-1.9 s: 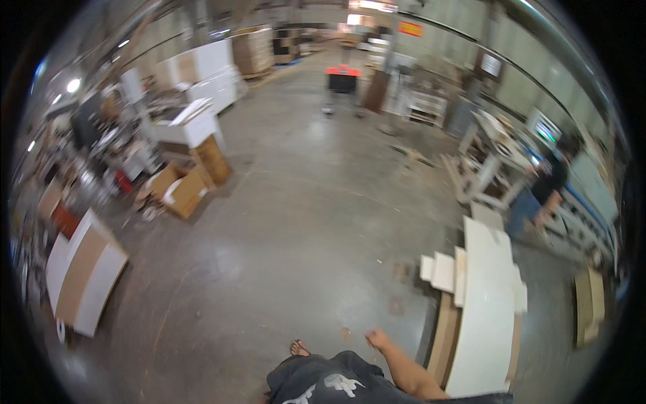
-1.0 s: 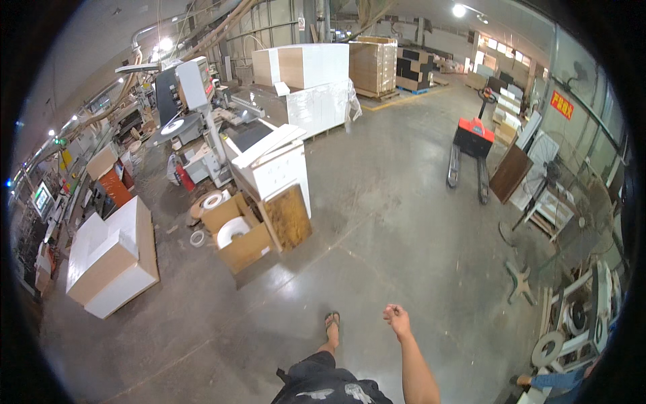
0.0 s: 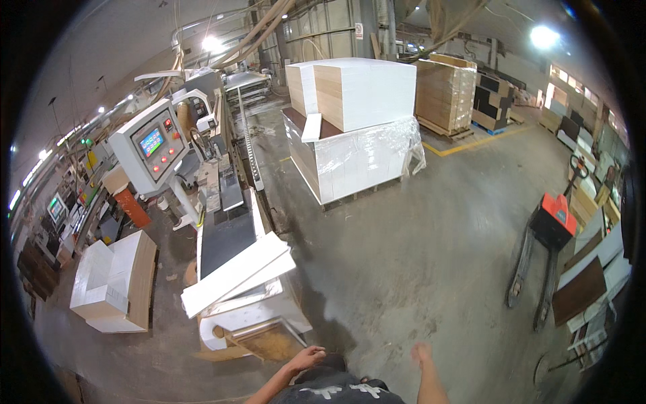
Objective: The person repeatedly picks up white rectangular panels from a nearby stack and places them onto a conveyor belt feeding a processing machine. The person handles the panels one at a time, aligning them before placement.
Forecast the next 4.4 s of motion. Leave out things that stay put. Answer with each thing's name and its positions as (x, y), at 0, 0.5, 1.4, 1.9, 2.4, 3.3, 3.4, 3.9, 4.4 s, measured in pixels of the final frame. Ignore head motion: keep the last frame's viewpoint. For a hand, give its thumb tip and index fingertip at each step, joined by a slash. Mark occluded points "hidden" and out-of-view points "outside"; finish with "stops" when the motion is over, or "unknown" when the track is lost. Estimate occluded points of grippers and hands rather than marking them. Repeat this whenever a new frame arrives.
white rectangular panel: (312, 127) (312, 127) (312, 126) (315, 136) (277, 150) (234, 202) (235, 203) (233, 180) (234, 177)
left hand: (324, 352)/(324, 351) (345, 226)/(345, 227) (300, 167)/(299, 173) (312, 169)/(310, 174) (271, 193)/(268, 196) (257, 226)/(242, 239) (257, 228)/(243, 241) (255, 207)/(240, 215) (251, 193)/(240, 200)
right hand: (418, 344)/(415, 344) (390, 238)/(389, 241) (320, 148)/(324, 154) (322, 172)/(323, 175) (293, 160)/(293, 164) (252, 203)/(243, 191) (250, 201)/(242, 189) (249, 185)/(238, 172) (246, 177)/(247, 182)

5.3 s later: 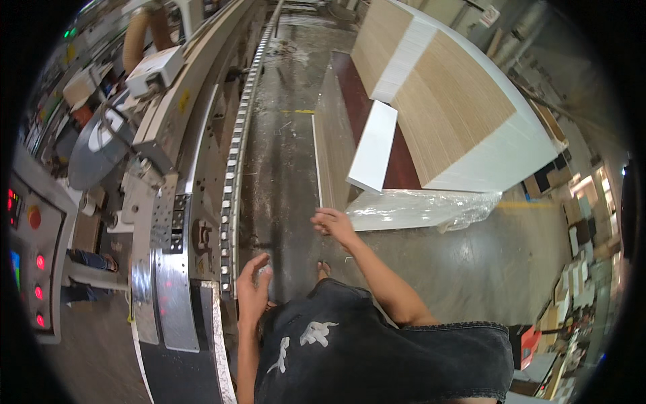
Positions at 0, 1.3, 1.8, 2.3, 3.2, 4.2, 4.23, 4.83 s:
white rectangular panel: (374, 144) (336, 207) (248, 287) (202, 307) (187, 281) (186, 205) (197, 208) (200, 138)
left hand: (268, 271)/(265, 258) (325, 256)/(318, 256) (246, 374)/(240, 371) (211, 384)/(206, 380) (210, 354)/(190, 360) (201, 259)/(177, 263) (202, 263)/(178, 265) (244, 279)/(236, 270)
right hand: (319, 215)/(316, 212) (335, 221)/(330, 221) (280, 256)/(273, 256) (206, 285)/(214, 264) (212, 259)/(207, 232) (187, 220)/(178, 234) (190, 216)/(182, 230) (276, 205)/(272, 205)

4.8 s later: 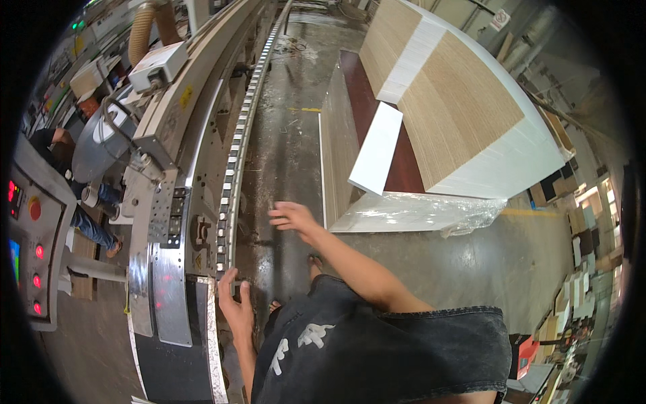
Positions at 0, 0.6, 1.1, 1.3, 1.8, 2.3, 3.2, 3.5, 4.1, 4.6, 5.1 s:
white rectangular panel: (376, 147) (378, 143) (375, 148) (372, 151) (346, 192) (225, 303) (163, 306) (159, 276) (168, 212) (183, 182) (212, 119)
left hand: (243, 282)/(234, 272) (335, 256)/(327, 248) (346, 214)/(344, 212) (348, 215)/(349, 214) (308, 252)/(300, 250) (241, 380)/(235, 375) (213, 376)/(195, 381) (210, 363)/(191, 369) (196, 298)/(175, 310) (197, 264)/(180, 257) (251, 250)/(245, 239)
right hand: (280, 204)/(276, 204) (367, 199)/(374, 188) (367, 201)/(377, 187) (365, 206)/(375, 188) (362, 208)/(360, 208) (258, 276)/(262, 277) (201, 298)/(195, 250) (199, 279)/(196, 234) (191, 228)/(201, 199) (188, 206)/(192, 222) (344, 199)/(336, 204)

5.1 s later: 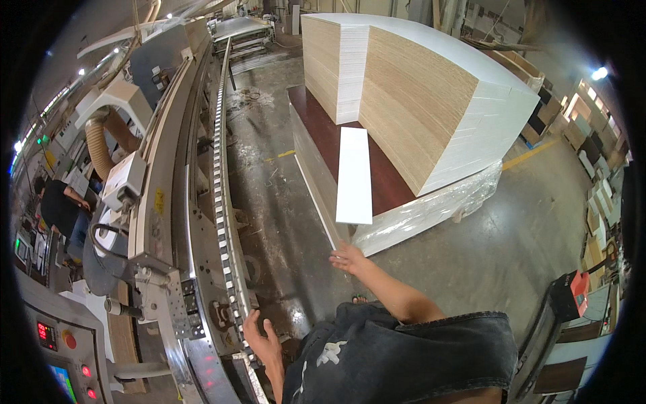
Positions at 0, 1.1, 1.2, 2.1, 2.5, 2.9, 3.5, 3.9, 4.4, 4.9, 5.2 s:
white rectangular panel: (354, 175) (347, 237) (336, 262) (237, 389) (223, 381) (222, 388) (205, 353) (195, 317) (186, 271) (178, 223) hidden
left hand: (267, 321)/(259, 313) (336, 307)/(332, 311) (320, 332)/(313, 330) outside outside outside (252, 391)/(237, 403) (235, 352)/(220, 363) (227, 349)/(218, 348) (249, 322)/(241, 313) (305, 270)/(299, 261)
right hand: (339, 240)/(334, 246) (366, 272)/(364, 274) (367, 241)/(362, 250) (241, 352)/(231, 332) (240, 339)/(223, 306) (237, 345)/(212, 322) (225, 308)/(205, 274) (213, 279)/(216, 270) (200, 273)/(199, 291) (277, 273)/(278, 280) (335, 246)/(331, 252)

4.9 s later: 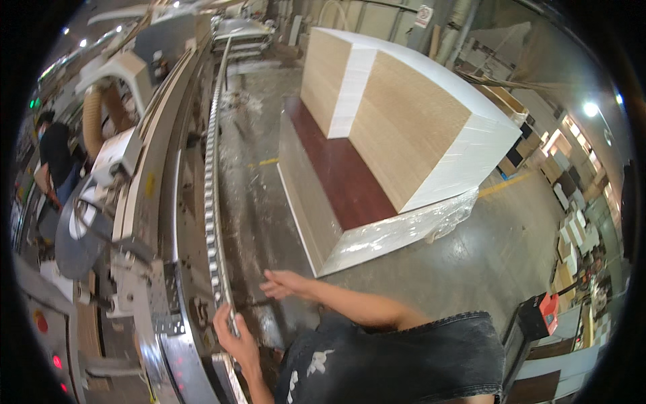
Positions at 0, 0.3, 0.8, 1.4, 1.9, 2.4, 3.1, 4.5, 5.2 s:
tall stack of white panels: (409, 126) (409, 126) (409, 126) (414, 120) (417, 125) (400, 134) (377, 148) (382, 152) (382, 152)
white rectangular panel: hidden hidden hidden hidden hidden hidden (407, 104) (437, 91) (426, 156)
left hand: (237, 315)/(230, 306) (297, 269)/(291, 261) (372, 213)/(374, 220) (381, 209)/(395, 221) (371, 210)/(382, 222) (352, 206)/(357, 213) (332, 192)/(334, 197) (427, 141)/(394, 108) (422, 299)/(350, 231)
right hand: (266, 270)/(263, 277) (325, 250)/(317, 256) (415, 213)/(403, 216) (418, 204)/(409, 202) (411, 212)/(404, 210) (404, 212)/(408, 207) (356, 227)/(363, 219) (365, 261)/(361, 262) (431, 209)/(382, 194)

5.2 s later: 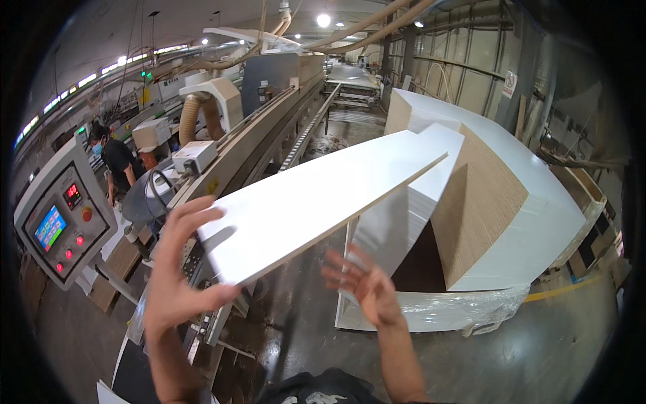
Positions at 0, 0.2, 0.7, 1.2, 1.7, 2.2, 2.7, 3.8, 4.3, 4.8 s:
white rectangular panel: (318, 197) (260, 249) (191, 341) (171, 330) (163, 306) (178, 285) (199, 246) hidden hidden (206, 178)
white rectangular panel: (439, 151) (439, 151) (439, 151) (439, 151) hidden hidden hidden (411, 144) (318, 209) (217, 335)
left hand: (237, 296)/(217, 217) (160, 374)/(136, 304) outside/(181, 399) (178, 397)/(163, 382) (174, 388)/(163, 376) (183, 355)/(176, 345) (205, 308)/(197, 303) (407, 186)/(388, 153) (206, 350)/(180, 265) outside/(199, 402)
right hand: (379, 276)/(347, 249) (369, 220)/(333, 208) (226, 312)/(228, 313) (194, 311)/(212, 291) (207, 302)/(208, 283) (220, 263)/(219, 251) (346, 377)/(352, 373) (371, 367)/(366, 369) (378, 231)/(346, 214) (238, 307)/(238, 305)

